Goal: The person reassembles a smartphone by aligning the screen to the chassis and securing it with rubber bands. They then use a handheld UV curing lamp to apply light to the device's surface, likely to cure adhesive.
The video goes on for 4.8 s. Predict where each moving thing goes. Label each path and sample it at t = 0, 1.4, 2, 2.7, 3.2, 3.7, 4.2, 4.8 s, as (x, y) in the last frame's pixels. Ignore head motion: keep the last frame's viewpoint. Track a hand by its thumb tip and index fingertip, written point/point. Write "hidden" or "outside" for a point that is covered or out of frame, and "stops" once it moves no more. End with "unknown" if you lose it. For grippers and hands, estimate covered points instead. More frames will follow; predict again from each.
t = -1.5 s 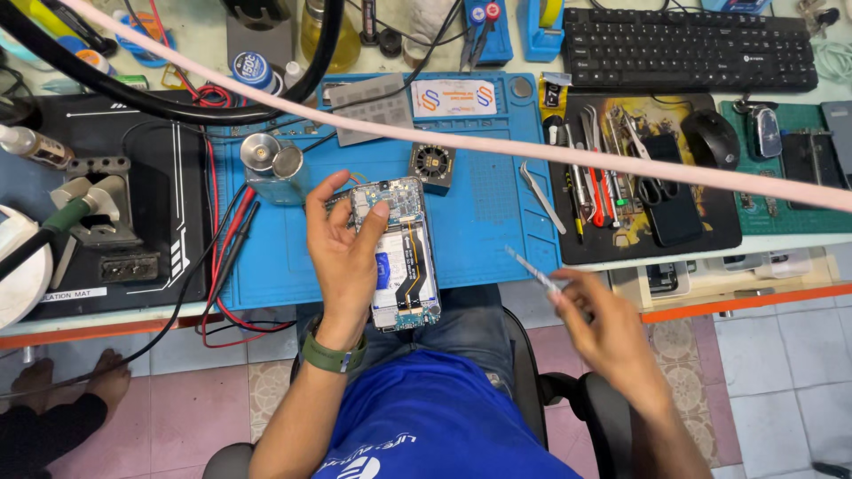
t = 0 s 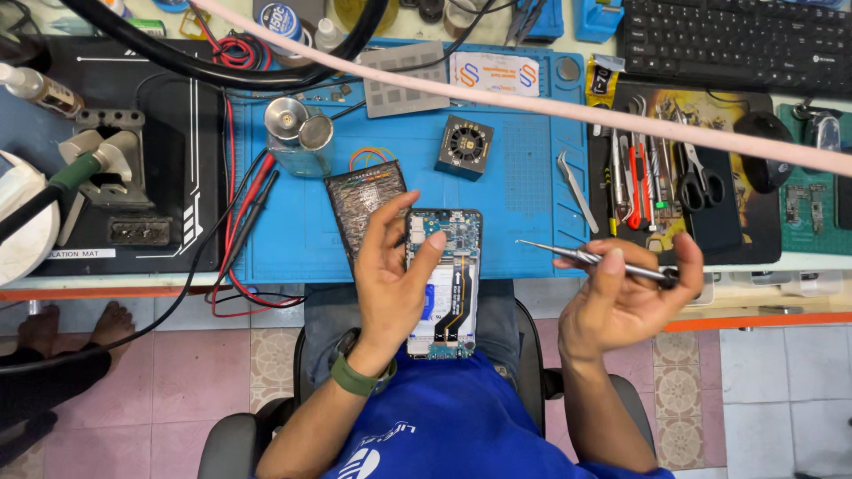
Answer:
black smartphone with open back: (443, 283) (467, 303) (472, 303) (484, 312) (481, 326) (476, 335) (469, 343) (467, 343)
silver precision screwdriver: (606, 262) (572, 287) (591, 288) (623, 294) (605, 313) (547, 309) (493, 299) (480, 286)
left hand: (441, 239)/(415, 191) (479, 278)/(477, 267) (479, 279)/(468, 235) (496, 297)/(478, 239) (491, 299)/(481, 253) (487, 306)/(477, 261) (483, 308)/(471, 263) (479, 304)/(461, 255)
right hand: (614, 254)/(680, 239) (580, 278)/(640, 267) (601, 275)/(659, 268) (609, 283)/(688, 269) (596, 314)/(582, 289) (534, 318)/(567, 285) (512, 320)/(516, 290) (508, 305)/(467, 247)

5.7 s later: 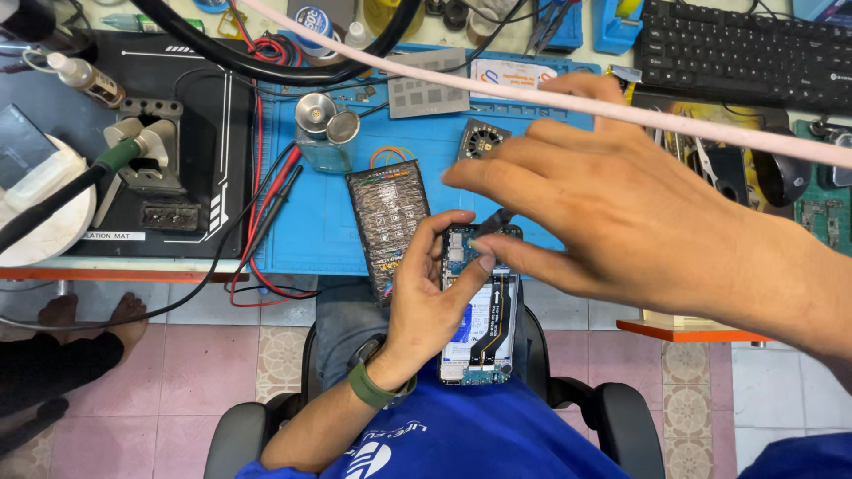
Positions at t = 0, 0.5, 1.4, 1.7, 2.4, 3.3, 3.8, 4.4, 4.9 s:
black smartphone with open back: (479, 305) (485, 302) (496, 271) (500, 260) (482, 249) (523, 212) (464, 227) (450, 285) (463, 316)
silver precision screwdriver: (494, 224) (507, 218) hidden hidden (572, 193) stops
left hand: (491, 263)/(474, 214) (496, 259)/(477, 214) (494, 219)/(485, 181) (486, 233)/(477, 181) (475, 219)/(470, 188) (530, 260)/(500, 188) (472, 235)/(467, 177) (370, 294)/(478, 245) (381, 345)/(495, 273)
right hand: (501, 252)/(465, 188) (505, 248)/(464, 181) (565, 219)/(572, 194) (531, 200)/(524, 189) (518, 205)/(517, 192) (559, 181)/(560, 179) (547, 161)/(520, 168) (397, 162)/(401, 156) (447, 127)/(440, 117)

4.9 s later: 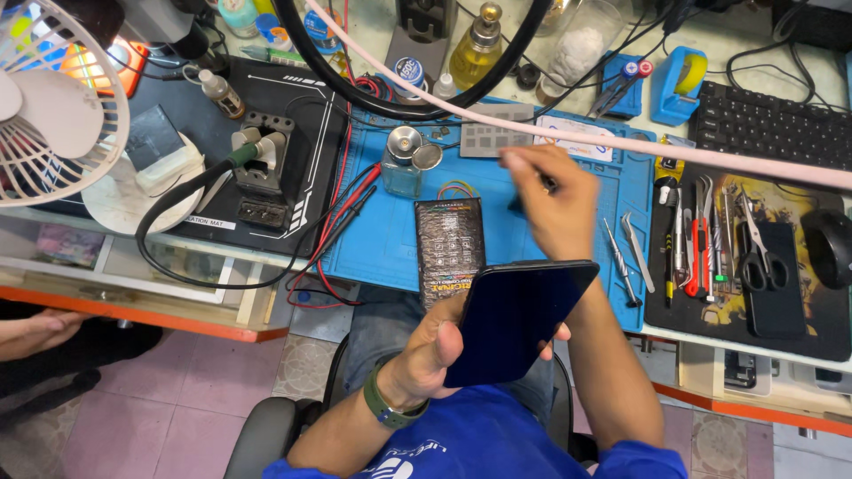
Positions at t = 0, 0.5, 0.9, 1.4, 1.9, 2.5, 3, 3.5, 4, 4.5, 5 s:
black smartphone with open back: (513, 322) (558, 344) (563, 338) (451, 264) (477, 296) (570, 330) (537, 279) (595, 338) (592, 341) (586, 347) (580, 350)
left hand: (439, 332)/(544, 291) (502, 300)/(590, 303) (510, 298)/(597, 290) (490, 295)/(478, 240) (521, 328)/(526, 299) (586, 366)/(589, 336) (540, 287)/(553, 269) (588, 355)/(600, 354) (585, 358)/(601, 350) (582, 361)/(598, 356) (576, 361)/(591, 362)
right hand: (511, 161)/(505, 152) (584, 289)/(597, 252) (578, 298)/(609, 247) (519, 343)/(556, 309) (536, 323)/(566, 308) (566, 289)/(586, 264) (570, 276)/(602, 236) (652, 286)/(650, 281) (650, 295)/(646, 291) (662, 311)/(645, 303) (652, 306)/(651, 300)

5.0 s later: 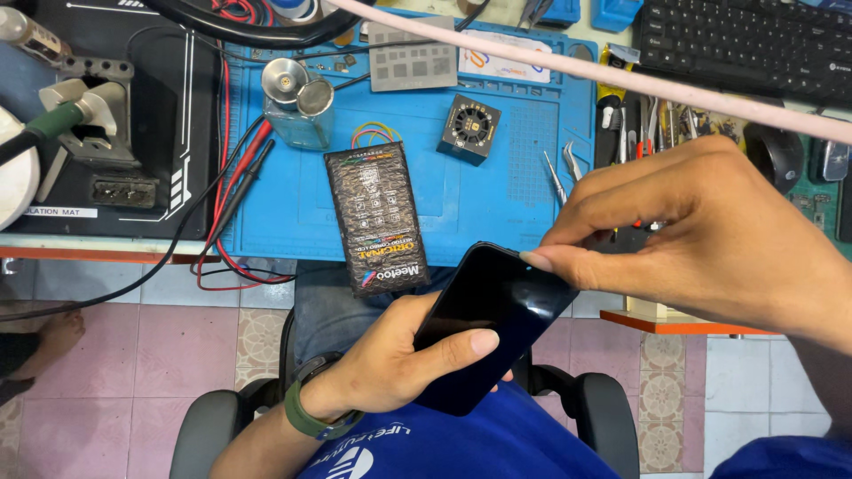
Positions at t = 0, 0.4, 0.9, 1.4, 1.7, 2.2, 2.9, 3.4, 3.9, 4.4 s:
black smartphone with open back: (489, 327) (478, 325) (474, 328) (477, 333) (478, 332) (476, 333) (469, 317) (459, 291) (405, 157) (467, 100)
left hand: (484, 342)/(506, 333) (475, 335)/(499, 331) (469, 338)/(493, 334) (472, 340)/(495, 333) (475, 340)/(497, 333) (469, 332)/(492, 326) (467, 321)/(490, 318) (423, 270)/(493, 270) (313, 174)/(410, 89) (461, 171)/(377, 33)
right hand: (560, 273)/(561, 263) (549, 273)/(549, 261) (536, 267)/(539, 261) (537, 277)/(548, 269) (540, 268)/(546, 261) (549, 279)/(533, 262) (524, 244)/(532, 239) (562, 223)/(530, 209) (452, 260)/(486, 206) (569, 109)/(578, 70)

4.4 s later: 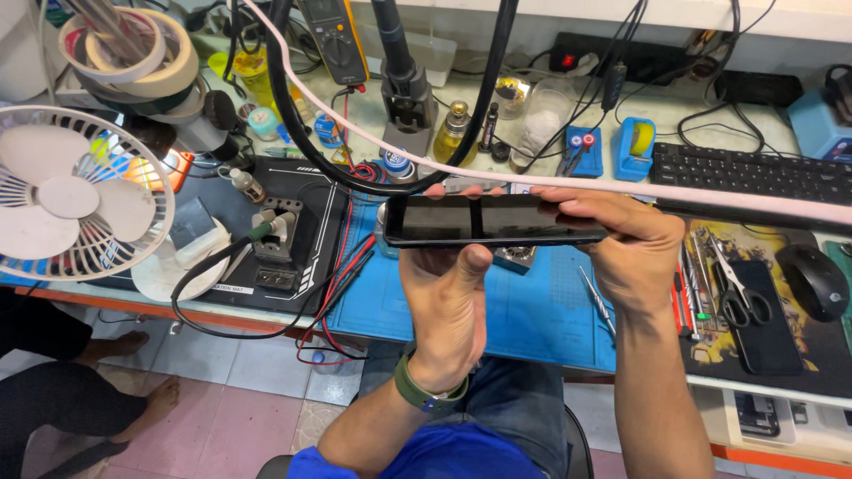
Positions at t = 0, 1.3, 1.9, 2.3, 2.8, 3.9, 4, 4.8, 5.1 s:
black smartphone with open back: (493, 221) (477, 238) (429, 321) (392, 384) (402, 380) (389, 363) (395, 361) (409, 354) (412, 351)
yellow rubber band: hidden hidden hidden hidden hidden (439, 226) (442, 227) (455, 230) (456, 228)
pink rubber band: (436, 248) (436, 248) (436, 248) (436, 248) (436, 248) (440, 226) (446, 238) (459, 228) (461, 223)
left hand: (481, 254)/(443, 187) (462, 275)/(436, 195) (468, 335)/(412, 269) (446, 422)/(405, 338) (416, 389)/(417, 351) (389, 330)/(382, 296) (395, 326)/(388, 294) (412, 322)/(408, 280) (414, 318)/(409, 276)
right hand: (565, 229)/(565, 206) (582, 293)/(598, 263) (507, 371)/(525, 317) (466, 388)/(463, 369) (433, 356)/(427, 342) (451, 215)/(456, 212) (451, 218)/(452, 211) (469, 211)/(467, 200) (470, 210)/(468, 199)

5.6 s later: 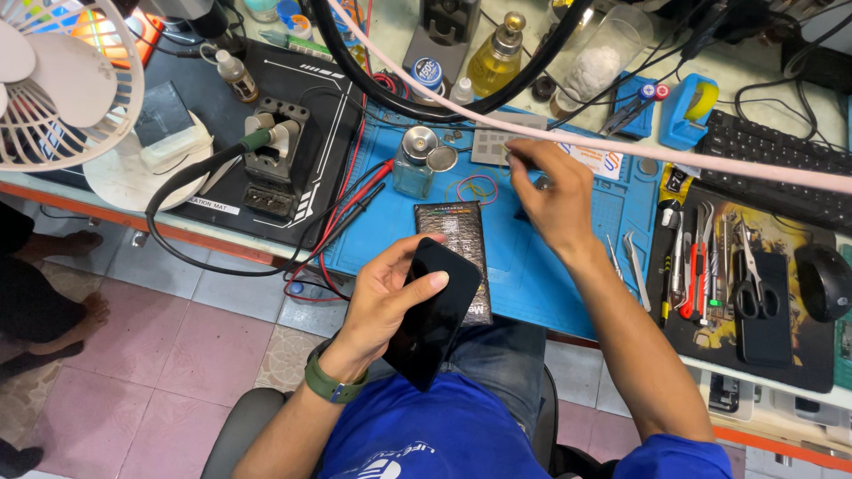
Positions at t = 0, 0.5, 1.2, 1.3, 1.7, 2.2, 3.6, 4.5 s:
black smartphone with open back: (433, 313) (461, 343) (459, 340) (488, 388) (506, 367) (515, 349) (508, 354) (443, 332)
yellow rubber band: (478, 224) (465, 273) (507, 356) (508, 385) (548, 360) (535, 337) (533, 322) (449, 285)
left hand: (442, 280)/(443, 237) (485, 317)/(488, 260) (471, 291)/(462, 286) (512, 350)/(508, 343) (517, 337)/(512, 325) (522, 313)/(526, 297) (512, 306)/(522, 282) (440, 312)/(432, 275)
right hand: (512, 162)/(512, 144) (482, 260)/(480, 241) (563, 412)/(557, 414) (531, 363)/(524, 369) (564, 408)/(581, 389) (554, 380)/(564, 371) (566, 339)/(555, 306) (519, 249)/(517, 219)

